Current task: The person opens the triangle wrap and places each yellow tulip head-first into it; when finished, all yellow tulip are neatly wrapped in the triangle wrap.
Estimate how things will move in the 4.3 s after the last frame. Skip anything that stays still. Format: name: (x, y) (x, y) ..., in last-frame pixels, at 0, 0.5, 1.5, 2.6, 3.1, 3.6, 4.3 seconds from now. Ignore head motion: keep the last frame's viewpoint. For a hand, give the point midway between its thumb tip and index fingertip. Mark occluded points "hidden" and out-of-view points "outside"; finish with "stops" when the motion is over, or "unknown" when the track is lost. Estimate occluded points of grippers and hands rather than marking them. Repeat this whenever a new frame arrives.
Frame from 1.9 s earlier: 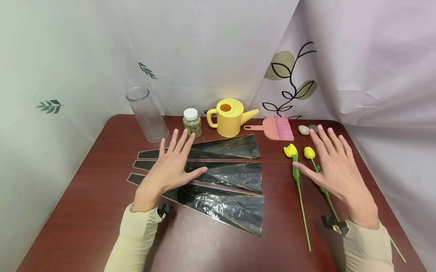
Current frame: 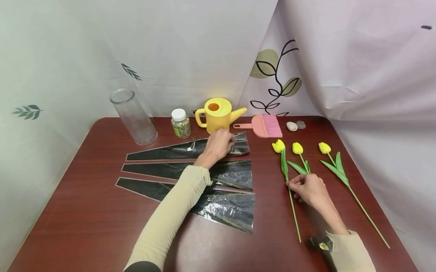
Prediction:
yellow tulip: (287, 180) (286, 174) (297, 137) (245, 149) (245, 148) (245, 149) (239, 148)
right hand: (288, 186) (288, 179) (292, 137) (244, 149) (268, 142) (273, 148) (265, 149)

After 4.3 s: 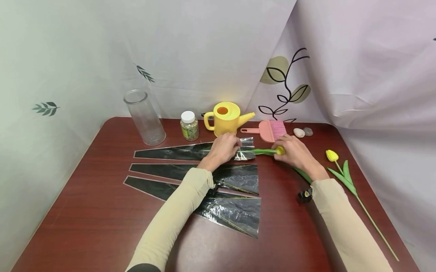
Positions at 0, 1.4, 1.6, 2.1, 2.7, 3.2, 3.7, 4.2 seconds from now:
yellow tulip: (247, 152) (231, 151) (232, 151) (230, 151) (219, 151) stops
left hand: (238, 148) (241, 147) (241, 147) (241, 147) (242, 146) (241, 147) (242, 146) (242, 166)
right hand: (273, 153) (269, 151) (268, 152) (267, 151) (254, 150) (253, 150) (276, 152) (317, 173)

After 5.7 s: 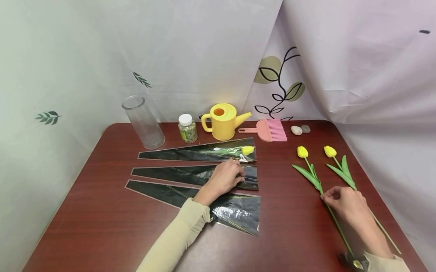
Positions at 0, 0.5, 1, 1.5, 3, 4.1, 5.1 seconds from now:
yellow tulip: (322, 193) (322, 192) (319, 187) (322, 171) (263, 175) (260, 175) (259, 175)
right hand: (325, 200) (325, 199) (322, 192) (320, 174) (263, 176) (293, 175) (291, 177)

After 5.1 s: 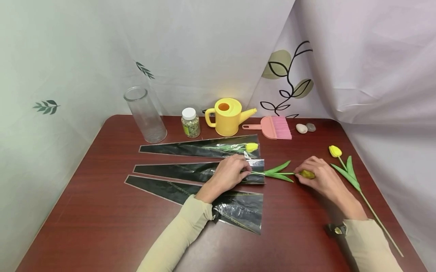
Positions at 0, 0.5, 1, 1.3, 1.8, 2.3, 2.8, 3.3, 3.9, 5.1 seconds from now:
yellow tulip: (263, 174) (243, 175) (238, 174) (237, 174) (236, 175) (233, 175) (224, 174) (217, 175) stops
left hand: (249, 174) (251, 174) (251, 174) (251, 174) (251, 174) (251, 174) (252, 174) (251, 174) (251, 174) (249, 214)
right hand: (296, 176) (273, 178) (266, 176) (267, 176) (284, 178) (280, 180) (270, 178) (265, 178) (269, 177) (369, 198)

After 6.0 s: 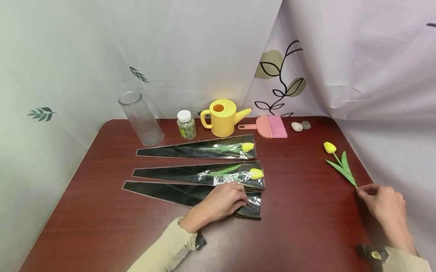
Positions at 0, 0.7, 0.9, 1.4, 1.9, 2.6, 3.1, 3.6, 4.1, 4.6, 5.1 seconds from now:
yellow tulip: (356, 187) (355, 185) (355, 184) (348, 183) (330, 193) (290, 199) (268, 198) (268, 198) (266, 199) (249, 202) (237, 201)
left hand: (245, 206) (246, 207) (245, 206) (246, 206) (246, 203) (249, 201) (248, 201) (248, 200) (249, 200) (253, 202) (254, 203)
right hand: (362, 192) (360, 190) (359, 189) (350, 188) (329, 196) (285, 200) (283, 202) (305, 199) (302, 202) (283, 208) (269, 208)

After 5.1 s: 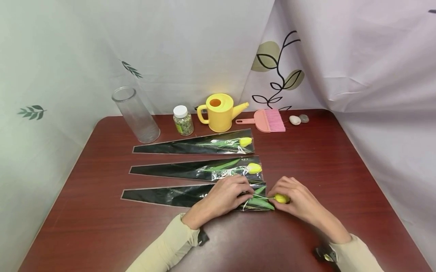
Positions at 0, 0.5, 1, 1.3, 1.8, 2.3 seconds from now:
yellow tulip: (235, 197) (231, 196) (231, 196) (230, 196) (228, 197) (215, 198)
right hand: (268, 203) (264, 200) (270, 199) (281, 198) (282, 201) (269, 203)

